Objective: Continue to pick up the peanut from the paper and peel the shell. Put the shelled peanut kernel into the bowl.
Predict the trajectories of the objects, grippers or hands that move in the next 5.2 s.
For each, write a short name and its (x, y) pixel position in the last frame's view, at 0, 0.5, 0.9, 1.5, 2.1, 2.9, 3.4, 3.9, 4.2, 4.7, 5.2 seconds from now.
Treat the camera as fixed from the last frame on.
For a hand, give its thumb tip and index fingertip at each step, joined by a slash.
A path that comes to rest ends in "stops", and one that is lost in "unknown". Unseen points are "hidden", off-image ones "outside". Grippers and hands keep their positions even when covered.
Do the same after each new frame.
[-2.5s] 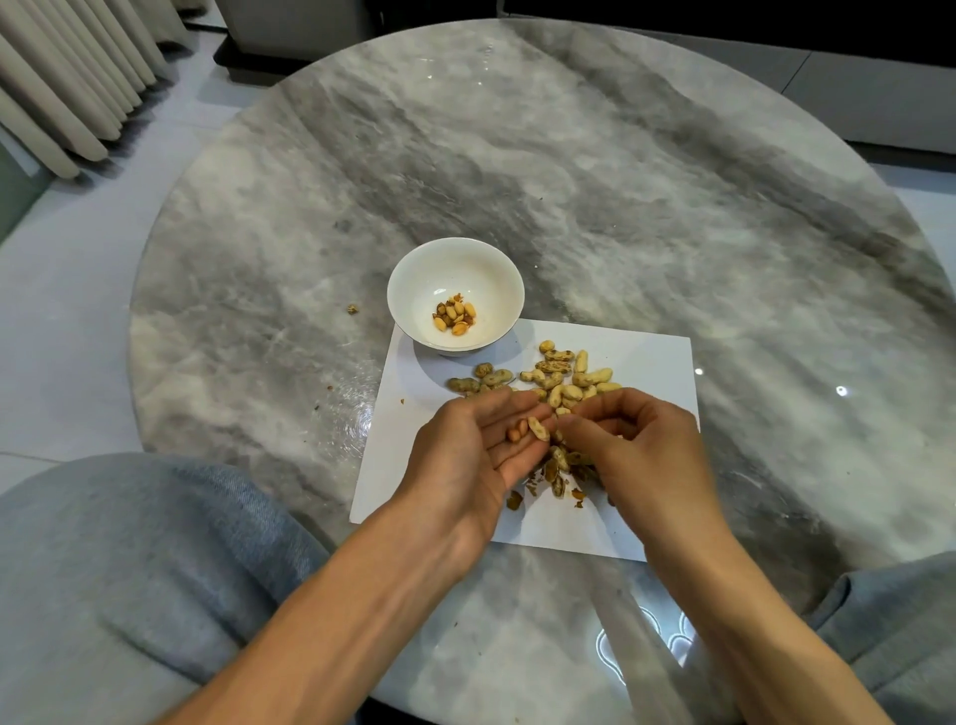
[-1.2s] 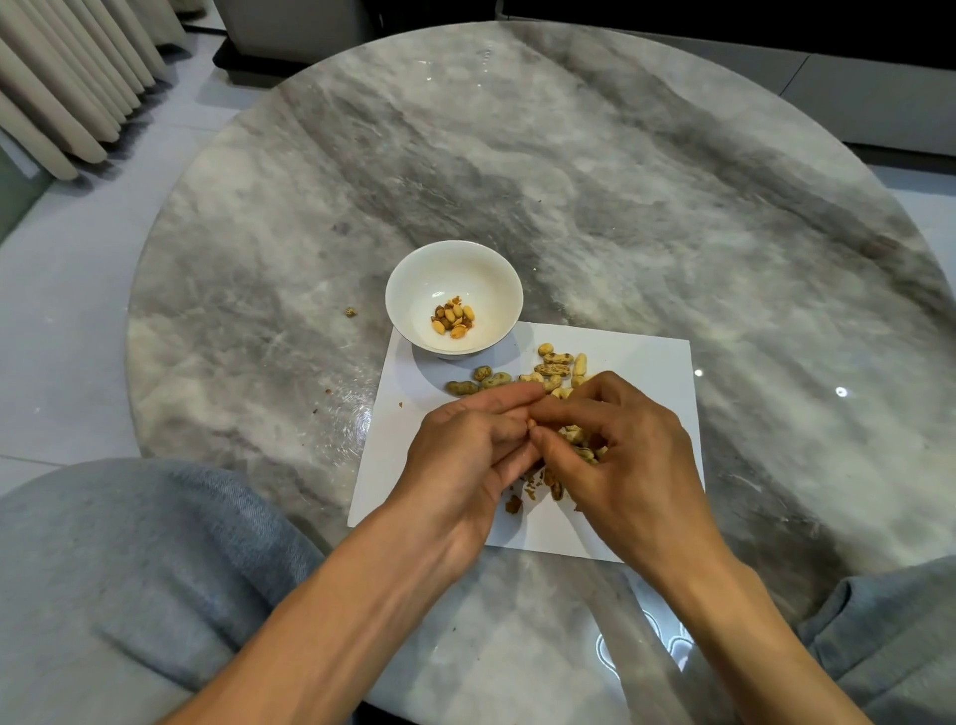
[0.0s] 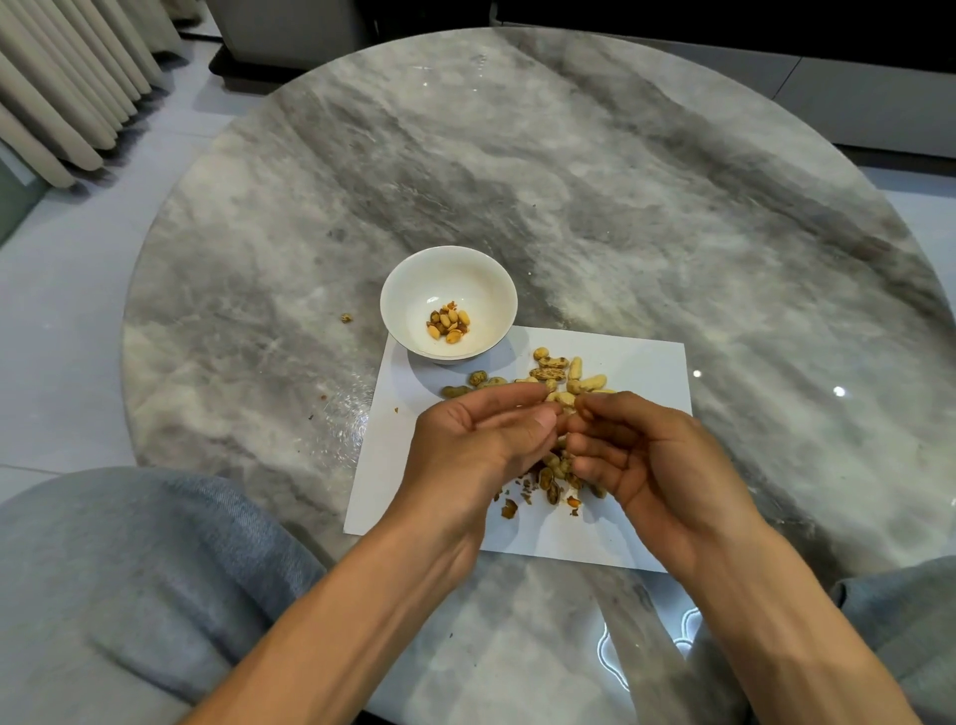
peanut kernel: hidden hidden (520, 420) (512, 425) (505, 430) (510, 422) (510, 422) (520, 430) (568, 393) (463, 301) (462, 306)
peanut kernel: hidden hidden hidden hidden (516, 448) (525, 431) (522, 431) hidden hidden hidden hidden
left hand: (548, 419)/(546, 390) (536, 400)/(534, 393) (512, 382)/(532, 396) (546, 418)/(553, 416) (493, 376)/(539, 401) (471, 358)/(540, 393) (476, 362)/(543, 393) (495, 357)/(549, 399) (498, 346)/(551, 390) (456, 345)/(499, 358) (578, 423)/(596, 401)
right hand: (585, 406)/(574, 415) (547, 430)/(548, 432) (539, 414)/(542, 412) (565, 425)/(551, 419) (548, 424)/(543, 420) (525, 452)/(520, 455) (535, 435)/(520, 429) (533, 435)/(521, 440) (565, 390)/(563, 396) (501, 283)/(488, 299) (624, 332)/(549, 343)

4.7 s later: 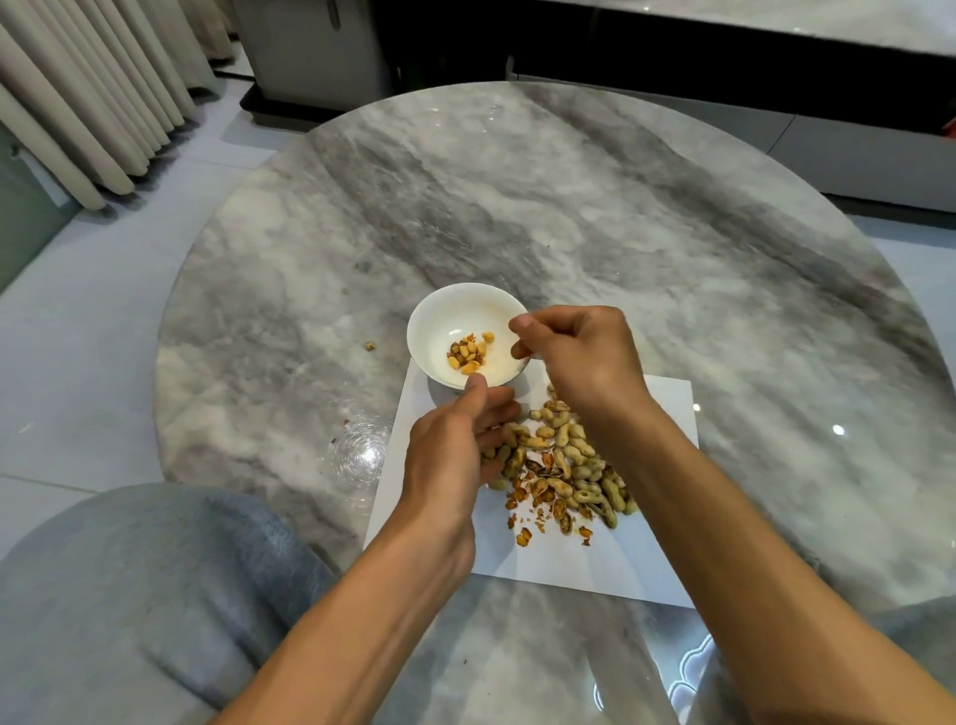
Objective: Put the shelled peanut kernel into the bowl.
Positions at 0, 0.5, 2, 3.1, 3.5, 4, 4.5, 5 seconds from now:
left hand: (481, 377)/(521, 390) (597, 455)/(613, 434) (586, 437)/(589, 448) (597, 450)/(594, 438) (582, 444)/(595, 433) (534, 421)/(561, 413) (564, 450)/(582, 431) (533, 380)/(543, 371)
right hand: (523, 320)/(511, 335) (640, 371)/(568, 378) (588, 457)/(550, 447) (599, 448)/(577, 444) (599, 448)/(576, 442) (606, 452)/(594, 439) (582, 457)/(576, 446) (615, 440)/(608, 429)

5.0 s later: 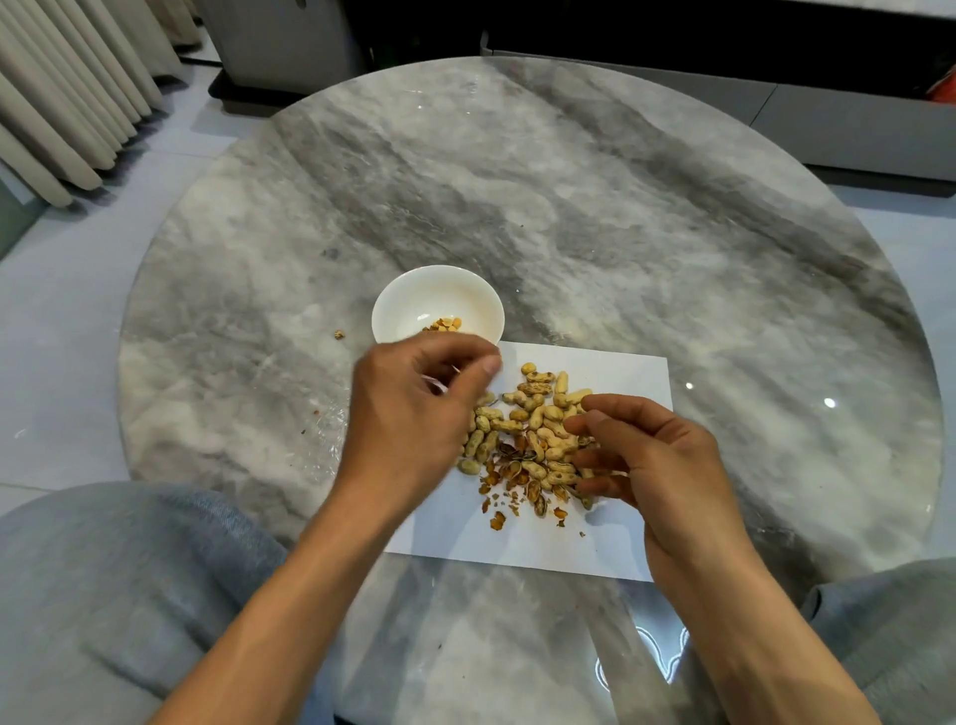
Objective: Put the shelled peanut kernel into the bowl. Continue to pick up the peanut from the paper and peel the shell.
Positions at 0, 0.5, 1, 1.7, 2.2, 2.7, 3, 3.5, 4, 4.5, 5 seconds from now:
peanut in shell: hidden hidden hidden hidden hidden hidden hidden (529, 477) (562, 455) (538, 448) (554, 417)
left hand: (495, 362)/(503, 352) (522, 404)/(510, 399) (464, 361)/(466, 321) (492, 416)/(491, 400) (500, 426)/(494, 408) (494, 433)/(493, 419) (475, 426)/(478, 412) (507, 484)/(542, 471) (545, 452)/(560, 427) (547, 446)/(542, 432) (552, 434)/(552, 410)
right hand: (583, 420)/(575, 408) (593, 420)/(585, 413) (556, 437)/(540, 429) (551, 441)/(548, 455) (550, 440)/(546, 453) (534, 393)/(514, 380) (471, 301)/(459, 281) (532, 481)/(535, 474) (562, 455)/(550, 462) (581, 459)/(558, 446) (559, 427)/(553, 414)

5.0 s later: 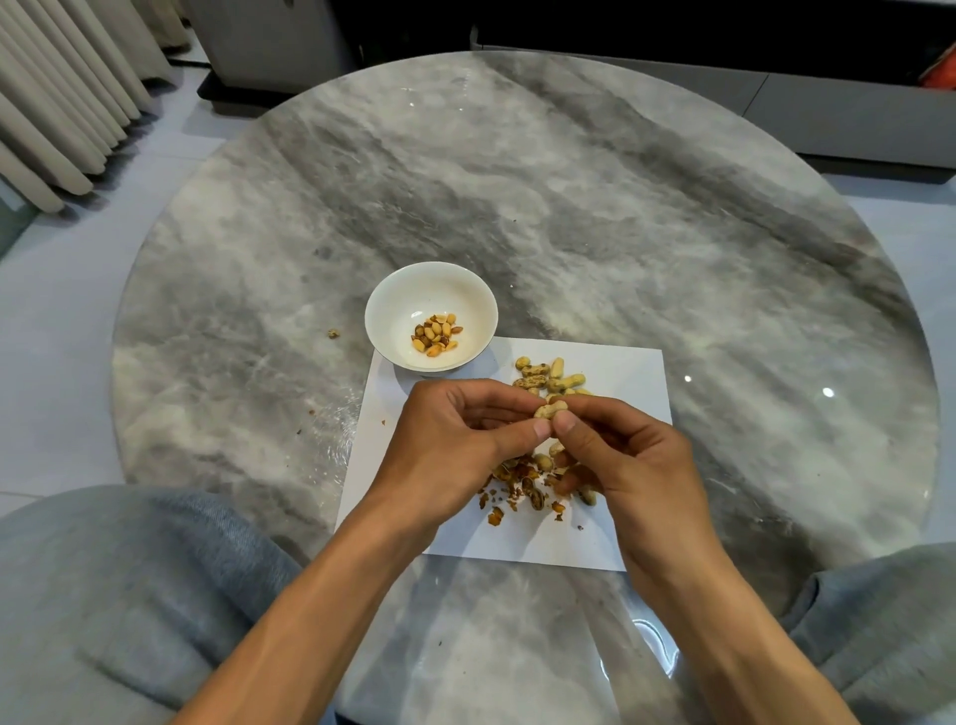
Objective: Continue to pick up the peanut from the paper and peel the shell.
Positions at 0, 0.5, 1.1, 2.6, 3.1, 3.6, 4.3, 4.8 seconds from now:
left hand: (548, 428)/(547, 404) (551, 413)/(563, 398) (558, 408)/(558, 394) (553, 430)/(568, 387) (550, 421)/(559, 378) (521, 401)/(545, 390) (516, 396)/(537, 391) (532, 401)/(545, 394)
right hand: (555, 421)/(549, 408) (572, 410)/(554, 392) (566, 410)/(551, 395) (558, 428)/(553, 415) (572, 412)/(557, 397) (545, 411)/(537, 395) (540, 416)/(529, 398) (559, 407)/(548, 390)

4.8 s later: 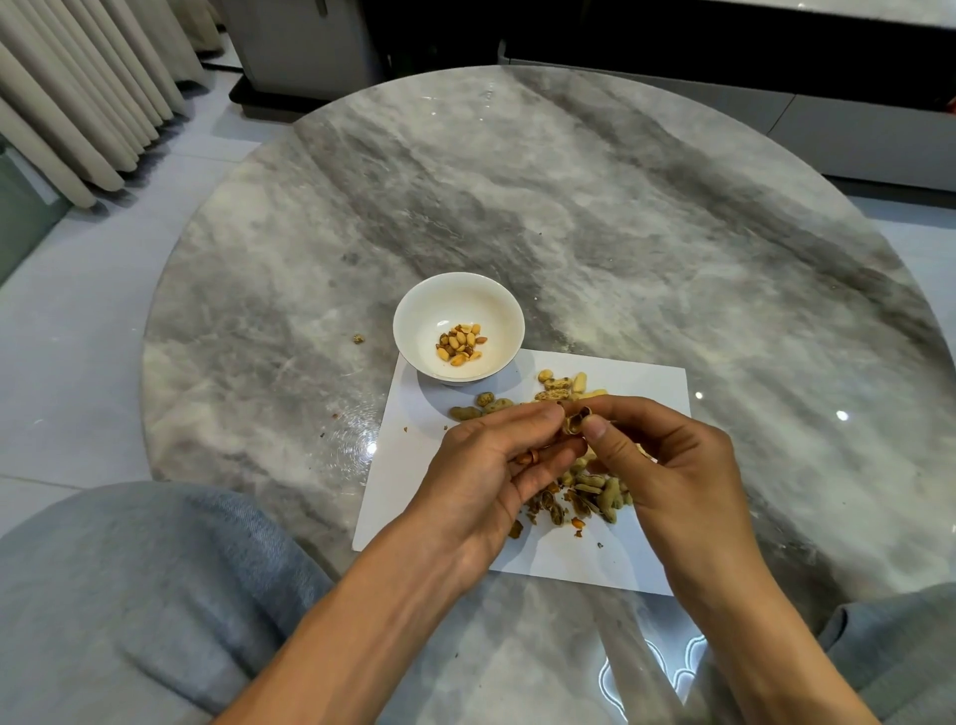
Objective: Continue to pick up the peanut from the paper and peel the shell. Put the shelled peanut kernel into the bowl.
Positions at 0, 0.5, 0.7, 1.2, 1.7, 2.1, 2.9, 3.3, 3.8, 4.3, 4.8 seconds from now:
pale peanut kernel: hidden hidden hidden hidden hidden hidden hidden (503, 461) (527, 442) (550, 423) (526, 343)
reddish peanut kernel: (533, 454) hidden hidden hidden hidden hidden hidden (496, 450) (502, 434) (505, 441) (498, 441)
left hand: (560, 416)/(572, 409) (572, 429)/(570, 415) (580, 445)/(578, 425) (580, 458)/(586, 433) (548, 427)/(560, 420) (550, 423)/(572, 426) (532, 405)/(565, 424) (477, 377)/(535, 397) (452, 360)/(538, 381) (477, 370)/(546, 392) (477, 372)/(537, 387)
right hand: (587, 423)/(577, 406) (594, 429)/(562, 435) (590, 436)/(551, 442) (573, 453)/(559, 448) (592, 453)/(577, 441) (594, 447)/(582, 436) (580, 456)/(570, 445) (507, 321)/(502, 291) (517, 456)/(506, 439) (550, 428)/(536, 432) (528, 331)/(519, 355)

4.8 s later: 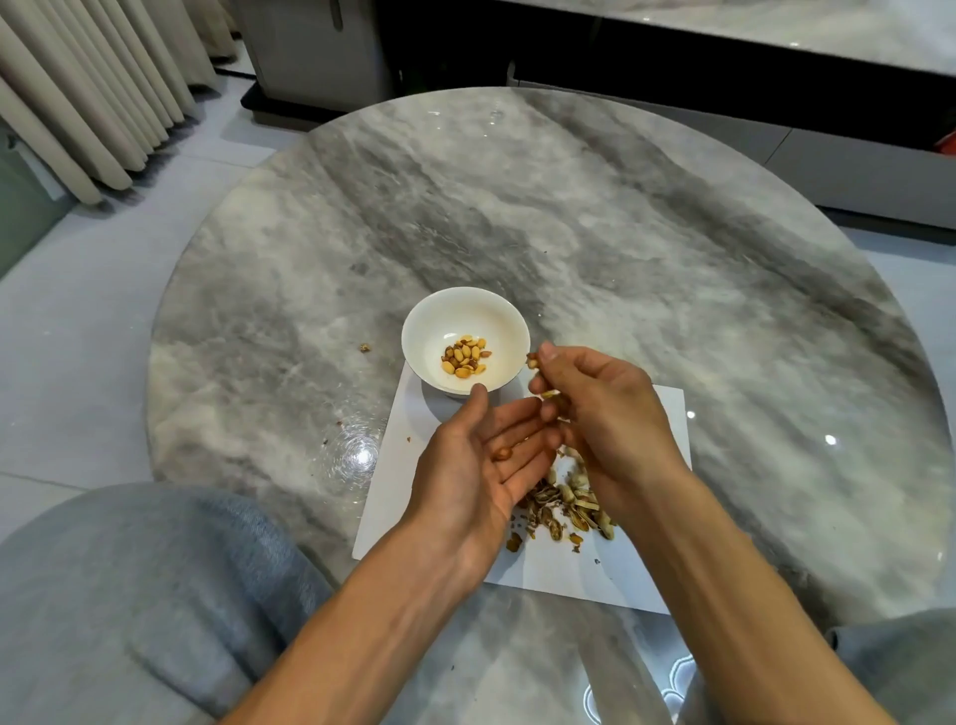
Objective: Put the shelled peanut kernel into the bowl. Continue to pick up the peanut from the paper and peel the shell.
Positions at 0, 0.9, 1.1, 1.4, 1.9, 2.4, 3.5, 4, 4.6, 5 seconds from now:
pale peanut kernel: (533, 360) (557, 408) (558, 414) (561, 440) (582, 442) hidden hidden hidden hidden hidden
reddish peanut kernel: (502, 454) hidden hidden hidden hidden (503, 457) (587, 434) (566, 444) (543, 454) (529, 461)
left hand: (485, 386)/(542, 403) (554, 429)/(551, 411) (555, 431)/(552, 418) (553, 430)/(553, 420) (540, 418)/(561, 422) (460, 385)/(523, 399) (580, 440)/(593, 414) (568, 453)/(593, 433) (550, 445)/(592, 443) (519, 395)/(564, 419)
right hand: (536, 349)/(526, 371) (557, 404)/(550, 430) (559, 410)/(551, 429) (568, 417)/(558, 435) (583, 420)/(549, 429) (543, 288)/(495, 304) (586, 421)/(579, 460) (585, 435)/(564, 441) (576, 438)/(550, 444) (601, 422)/(594, 416)

